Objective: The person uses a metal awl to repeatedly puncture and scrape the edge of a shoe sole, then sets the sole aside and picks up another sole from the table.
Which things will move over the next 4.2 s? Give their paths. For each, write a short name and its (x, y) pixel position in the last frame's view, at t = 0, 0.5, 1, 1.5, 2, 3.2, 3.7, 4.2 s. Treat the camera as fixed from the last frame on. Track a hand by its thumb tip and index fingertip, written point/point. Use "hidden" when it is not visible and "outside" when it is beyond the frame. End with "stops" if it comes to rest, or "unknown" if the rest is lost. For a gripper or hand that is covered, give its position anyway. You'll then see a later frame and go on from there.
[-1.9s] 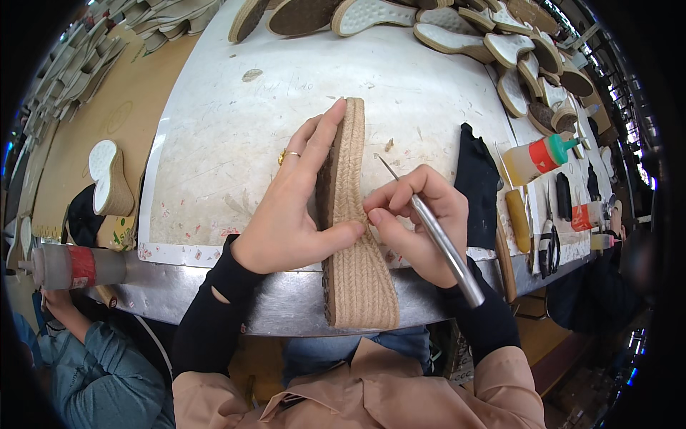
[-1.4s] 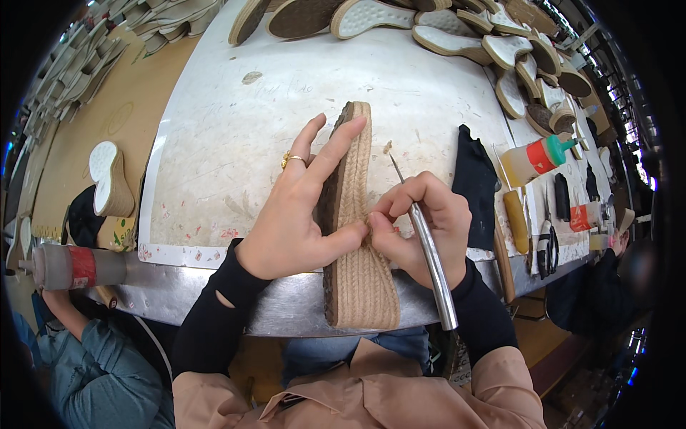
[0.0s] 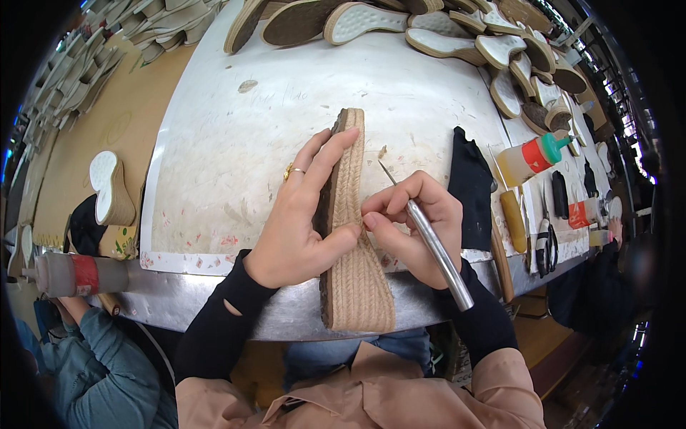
jute-wrapped wedge shoe sole: (345, 219) (345, 217) (345, 219) (342, 219) (338, 218) hidden (334, 219) (329, 220)
metal awl: (427, 232) (425, 234) (404, 253) (444, 200) (447, 235) (444, 246) (440, 249) (438, 244)
right hand: (370, 217)/(390, 208) (365, 220)/(390, 213) (366, 232)/(383, 236) (395, 189)/(383, 160) (384, 235)/(390, 229) (384, 232)/(395, 236) (375, 235)/(386, 236) (374, 235)/(382, 238)

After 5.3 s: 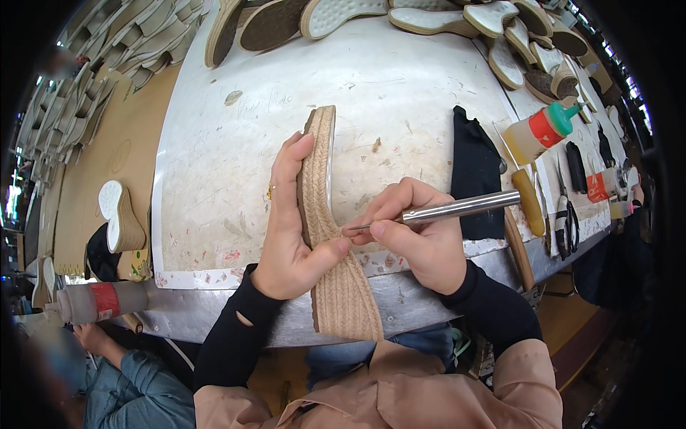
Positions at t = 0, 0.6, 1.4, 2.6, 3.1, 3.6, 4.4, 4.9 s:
jute-wrapped wedge shoe sole: (322, 225) (323, 225) (326, 226) (323, 224) (328, 227) (323, 221) (320, 205) (327, 210)
metal awl: (434, 212) (437, 220) (432, 209) (430, 211) (424, 189) (436, 168) (455, 145) (408, 140)
left hand: (340, 243)/(305, 145) (336, 240)/(306, 144) (342, 246)/(310, 145) (334, 240)/(307, 143) (349, 247)/(310, 144) (349, 229)/(286, 133) (291, 182)/(226, 135) (304, 203)/(305, 197)
right hand: (371, 224)/(380, 222) (371, 228)/(381, 227) (373, 225)/(386, 221) (371, 223)/(378, 219) (366, 221)/(371, 210) (396, 181)/(388, 180) (380, 173)/(387, 151) (347, 182)/(360, 152)

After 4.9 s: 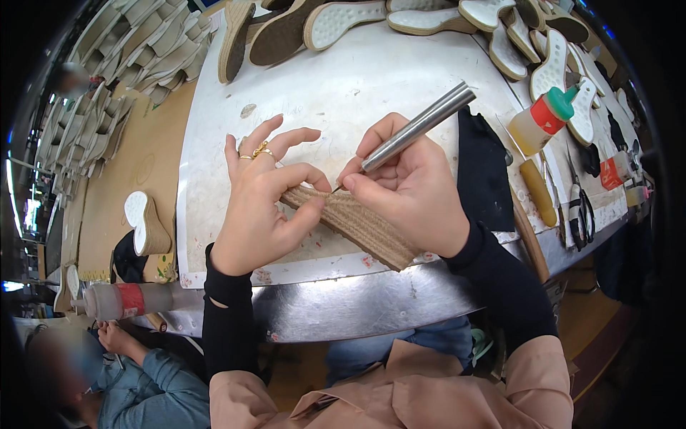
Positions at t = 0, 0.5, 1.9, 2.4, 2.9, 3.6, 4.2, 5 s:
metal awl: (405, 137) (407, 138) (412, 160) (409, 142) (410, 145) (408, 155) stops
right hand: (351, 180)/(361, 153) (350, 182)/(361, 157) (348, 195)/(355, 176) (354, 182)/(363, 158) (352, 184)/(362, 163) (349, 191)/(359, 169) (351, 189)/(358, 169) (354, 182)/(363, 167)

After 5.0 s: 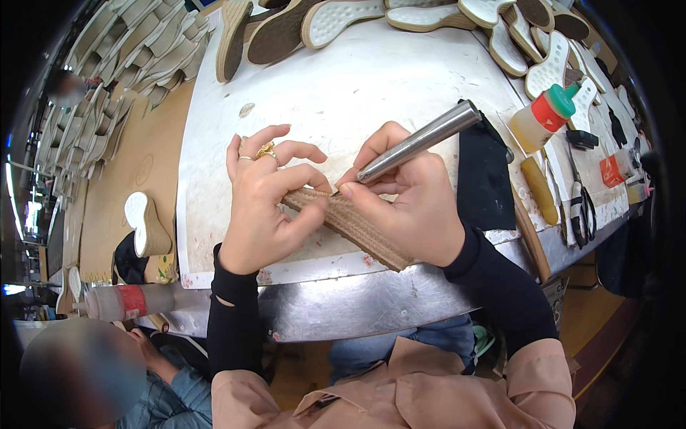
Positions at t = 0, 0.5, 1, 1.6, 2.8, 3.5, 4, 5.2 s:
metal awl: (406, 150) (412, 153) (411, 157) (410, 164) (402, 143) (410, 154) (409, 145) (399, 144)
left hand: (316, 203)/(317, 198) (314, 205)/(314, 197) (315, 204)/(313, 198) (316, 198)/(316, 198) (314, 208)/(316, 199) (315, 220)/(316, 200) (321, 223)/(317, 199) (312, 205)/(251, 122)
right hand: (352, 183)/(362, 167) (351, 190)/(360, 171) (349, 192)/(358, 174) (346, 196)/(357, 178) (351, 180)/(360, 164) (348, 188)/(358, 167) (354, 176)/(365, 164) (349, 185)/(358, 164)

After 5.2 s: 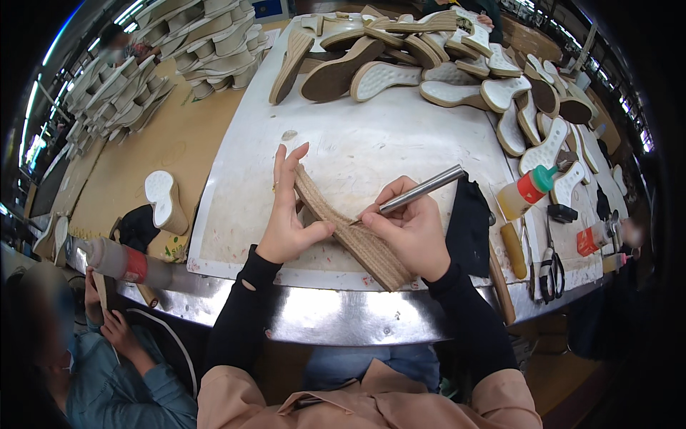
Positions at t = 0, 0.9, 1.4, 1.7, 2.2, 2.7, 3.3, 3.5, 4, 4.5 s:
jute-wrapped wedge shoe sole: (344, 231) (344, 230) (342, 228) (338, 230) (334, 230) (329, 238) (339, 247) (338, 248) (338, 247) (328, 217)
metal awl: (411, 194) (402, 202) (452, 174) (432, 183) (428, 183) (432, 182) (407, 207) (407, 207) (422, 201) (439, 187)
left hand: (332, 226)/(301, 146) (333, 234)/(297, 152) (322, 200)/(278, 152) (300, 186)/(276, 158) (303, 194)/(272, 157) (307, 190)/(293, 154) (324, 199)/(313, 161) (325, 199)/(315, 162) (322, 199)/(313, 164) (299, 179)/(276, 154)
right hand: (366, 217)/(377, 202) (357, 226)/(366, 218) (425, 179)/(432, 171) (403, 191)/(410, 184) (398, 195)/(406, 187) (401, 192)/(410, 184) (372, 228)/(386, 211) (370, 228)/(387, 211) (384, 219)/(400, 204) (409, 190)/(420, 182)

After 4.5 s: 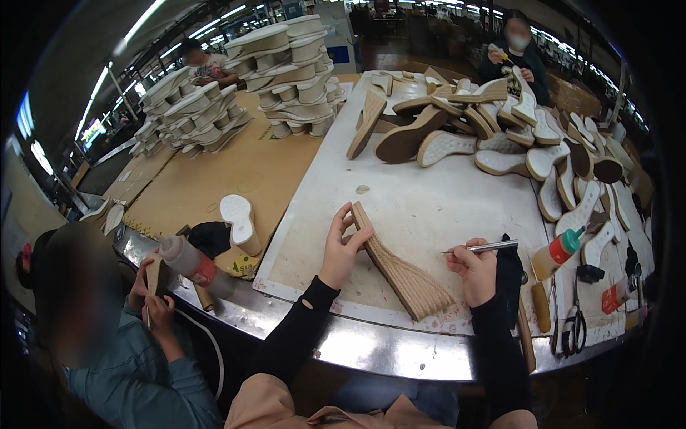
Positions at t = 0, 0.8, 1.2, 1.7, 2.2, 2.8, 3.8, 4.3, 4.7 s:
jute-wrapped wedge shoe sole: (387, 264) (394, 247) (374, 281) (367, 289) (373, 287) (414, 284) (417, 270) (420, 268) (427, 271)
metal awl: (482, 248) (483, 248) (483, 247) (482, 248) (483, 250) (494, 255) (500, 254) (472, 264) (474, 264)
left hand: (369, 228)/(350, 204) (370, 216)/(390, 220) (370, 217)/(392, 228) (363, 222)/(384, 224) (367, 222)/(387, 227) (420, 235)/(417, 215) (379, 317)/(383, 287) (395, 294)/(401, 269) (402, 290)/(418, 269)
right hand: (457, 248)/(467, 242) (457, 246)/(467, 239) (459, 247)/(468, 241) (461, 248)/(468, 243) (460, 248)/(467, 244) (470, 243)/(477, 240) (510, 236)/(485, 234) (445, 269)/(454, 245) (437, 279)/(446, 259)

